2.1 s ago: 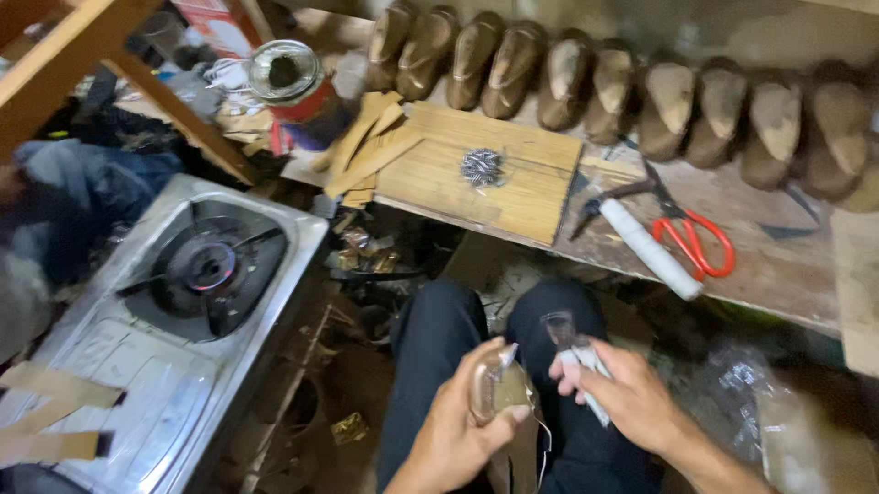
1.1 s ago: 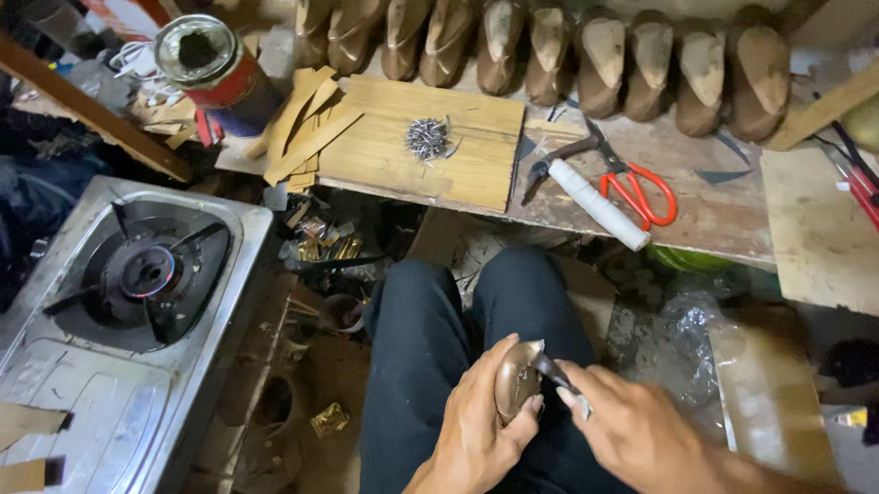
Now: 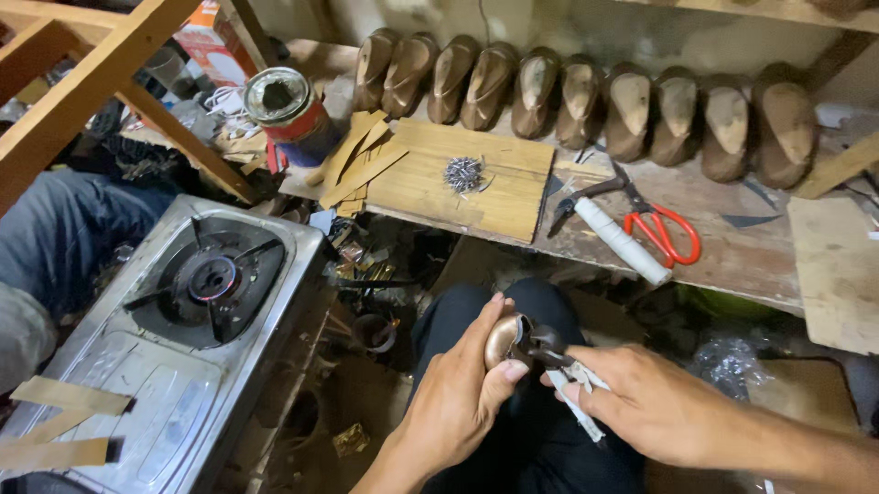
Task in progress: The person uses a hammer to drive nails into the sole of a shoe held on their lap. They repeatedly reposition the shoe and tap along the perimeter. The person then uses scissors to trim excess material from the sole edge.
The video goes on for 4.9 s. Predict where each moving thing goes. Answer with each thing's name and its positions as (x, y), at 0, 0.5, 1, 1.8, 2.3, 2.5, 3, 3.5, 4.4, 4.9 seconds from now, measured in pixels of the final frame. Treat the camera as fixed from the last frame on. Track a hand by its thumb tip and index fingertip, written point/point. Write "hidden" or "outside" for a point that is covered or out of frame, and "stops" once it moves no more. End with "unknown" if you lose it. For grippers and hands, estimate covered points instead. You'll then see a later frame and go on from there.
brown shoe on a last: (505, 343) (498, 328) (498, 343) (495, 353) (512, 356) (496, 352) (497, 363) (501, 375) (508, 366) (498, 361)
pincers with white-wrapped handles: (563, 373) (535, 342) (552, 371) (529, 367) (547, 363) (528, 361) (526, 376) (540, 423) (543, 375) (535, 380)
left hand: (520, 365)/(497, 294) (498, 329)/(491, 279) (506, 350)/(497, 308) (487, 336)/(499, 315) (515, 364)/(508, 316) (488, 347)/(499, 314) (486, 355)/(496, 322) (482, 381)/(492, 334) (513, 384)/(505, 323) (491, 356)/(495, 322)
right hand: (573, 393)/(555, 380) (545, 363)/(529, 308) (557, 392)/(543, 381) (533, 395)/(524, 343) (585, 397)/(550, 334) (536, 377)/(522, 323) (548, 407)/(526, 342) (540, 438)/(521, 436) (595, 405)/(538, 335) (547, 402)/(523, 336)

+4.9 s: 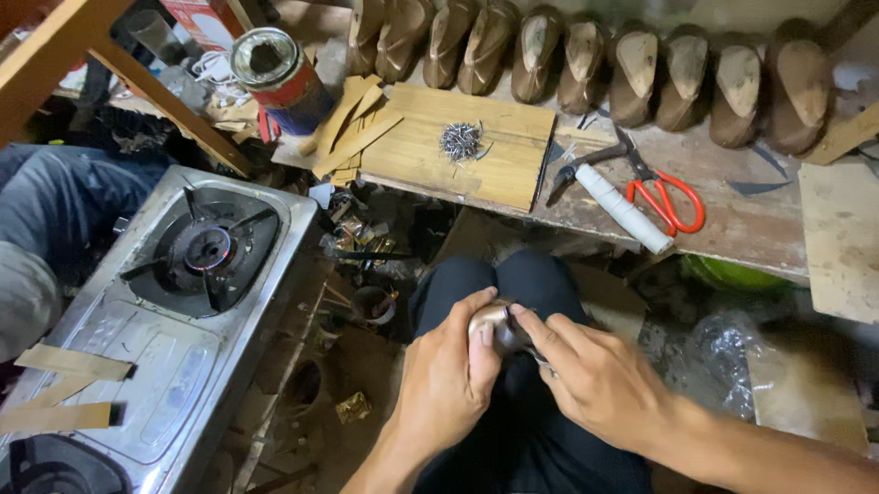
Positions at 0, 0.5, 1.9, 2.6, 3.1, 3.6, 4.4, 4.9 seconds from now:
brown shoe on a last: (492, 329) (488, 325) (499, 355) (493, 354) (493, 356) (491, 363) stops
pincers with white-wrapped handles: (530, 349) (520, 350) (523, 406) (510, 419) (518, 435) (511, 454) (535, 481) (516, 467)
left hand: (485, 325)/(490, 291) (477, 323)/(482, 295) (484, 378)/(486, 341) (477, 388)/(476, 358) (481, 403)/(479, 368) (471, 419)/(472, 374) (467, 442)/(471, 393) (459, 420)/(461, 384)
right hand: (541, 370)/(518, 305) (527, 367)/(510, 308) (538, 438)/(524, 367) (508, 436)/(507, 374) (507, 444)/(506, 388) (502, 465)/(498, 411) outside (501, 488)/(494, 488)

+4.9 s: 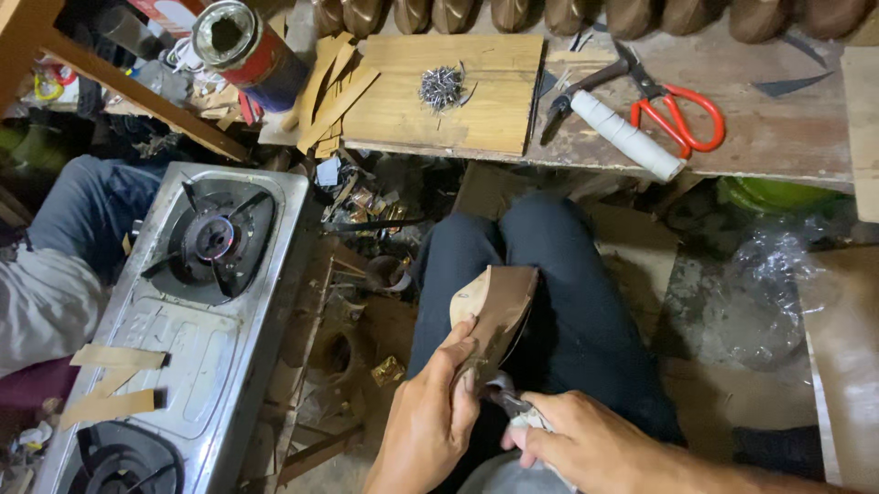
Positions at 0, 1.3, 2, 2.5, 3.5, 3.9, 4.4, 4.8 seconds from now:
brown shoe on a last: (492, 320) (459, 346) (530, 328) (527, 321) stops
pincers with white-wrapped handles: (525, 419) (605, 254) (798, 115) stops
hammer with white-wrapped handle: (613, 126) (613, 126) (613, 126) (805, 111) (735, 258) (690, 229) (571, 254) (576, 266)
left hand: (470, 377)/(468, 343) (418, 335)/(433, 327) (534, 250)/(524, 240) (496, 211)/(534, 230) (501, 211)/(540, 230) (495, 210)/(539, 220) (497, 210)/(538, 218) (501, 206)/(536, 214)
right hand: (522, 437)/(518, 437) (597, 280)/(617, 257) (652, 149)/(668, 119) (698, 172)/(728, 123) (615, 263)/(612, 245) (614, 257)/(627, 208) (574, 286)/(585, 268) (580, 303)/(590, 285)

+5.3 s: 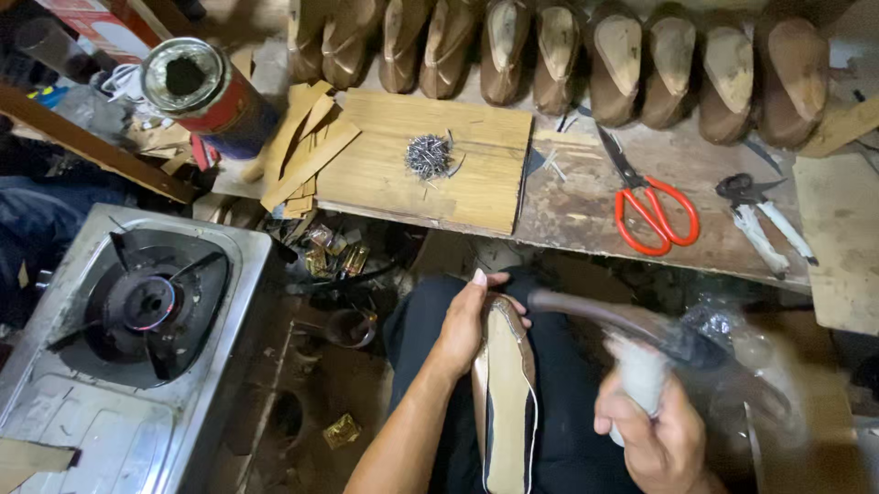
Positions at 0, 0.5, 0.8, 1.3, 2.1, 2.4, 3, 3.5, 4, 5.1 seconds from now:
brown shoe on a last: (505, 395) (501, 421) (500, 445) (495, 463) (479, 430) (465, 433) (506, 386) (473, 414) (517, 449) (528, 470)
hammer with white-wrapped handle: (643, 369) (718, 390) (673, 422) (671, 427) (573, 204) (582, 229) stops
left hand: (480, 270)/(511, 276) (452, 314)/(508, 338) (450, 351)/(509, 377) (441, 372)/(503, 400) (410, 348)/(467, 356) (385, 352)/(442, 352) (383, 305)/(433, 270) (401, 320)/(451, 313) (517, 479)/(492, 356) (514, 468)/(517, 364)
right hand: (604, 386)/(602, 355) (679, 432)/(668, 377) (632, 456)/(617, 399) (679, 487)/(655, 408) (583, 242)/(585, 200) (540, 349)/(535, 324) (583, 434)/(561, 387) (563, 488)/(546, 453) (528, 424)/(517, 351) (554, 425)/(544, 399)

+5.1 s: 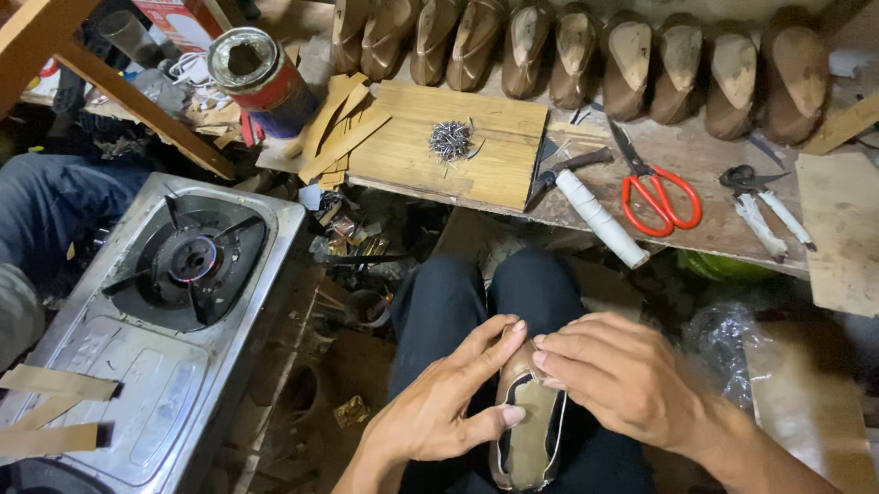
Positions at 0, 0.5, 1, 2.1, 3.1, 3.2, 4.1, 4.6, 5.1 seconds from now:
brown shoe on a last: (527, 419) (530, 417) (511, 412) (508, 398) (515, 398) (506, 392) (492, 373) (528, 363) (508, 378)
pincers with white-wrapped handles: (762, 207) (762, 207) (762, 207) (664, 314) (569, 346) (568, 337) (546, 258) (602, 382) (557, 345)
left hand: (515, 420)/(522, 325) (508, 407)/(526, 324) (512, 415)/(490, 325) (516, 365)/(478, 295) (516, 356)/(493, 295) (504, 350)/(479, 293) (501, 351)/(466, 282) (546, 387)/(522, 305) (521, 354)/(492, 285)
right hand: (554, 380)/(545, 351) (560, 368)/(557, 350) (599, 301)/(602, 284) (667, 341)/(665, 333) (576, 362)/(557, 321) (580, 356)/(560, 322) (547, 270)/(555, 265) (613, 409)/(620, 411) (552, 362)/(543, 332)

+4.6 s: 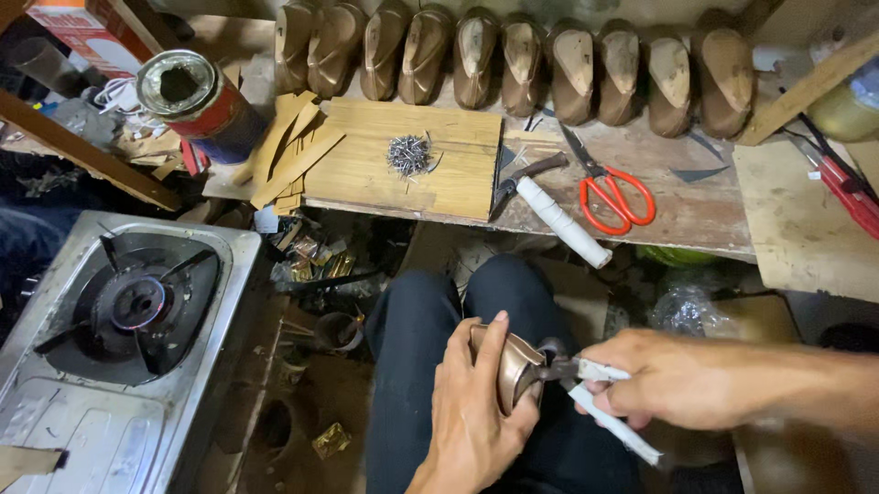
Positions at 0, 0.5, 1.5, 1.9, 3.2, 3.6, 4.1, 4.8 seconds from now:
brown shoe on a last: (510, 373) (491, 391) (506, 374) (502, 378) (498, 391) (489, 398) (488, 395) (494, 389)
pincers with white-wrapped handles: (584, 386) (535, 351) (566, 384) (558, 364) (563, 393) (528, 410) (530, 454) (543, 454)
left hand: (530, 394)/(497, 315) (501, 364)/(465, 298) (522, 382)/(496, 305) (519, 383)/(493, 303) (495, 383)/(479, 326) (470, 386)/(465, 332) (481, 395)/(475, 349) (479, 390)/(479, 334)
right hand: (596, 410)/(603, 410) (532, 367)/(520, 338) (564, 388)/(554, 388) (554, 383)/(543, 383) (558, 410)/(537, 394) (520, 423)/(523, 386) (536, 477)/(510, 454) (546, 473)/(520, 445)

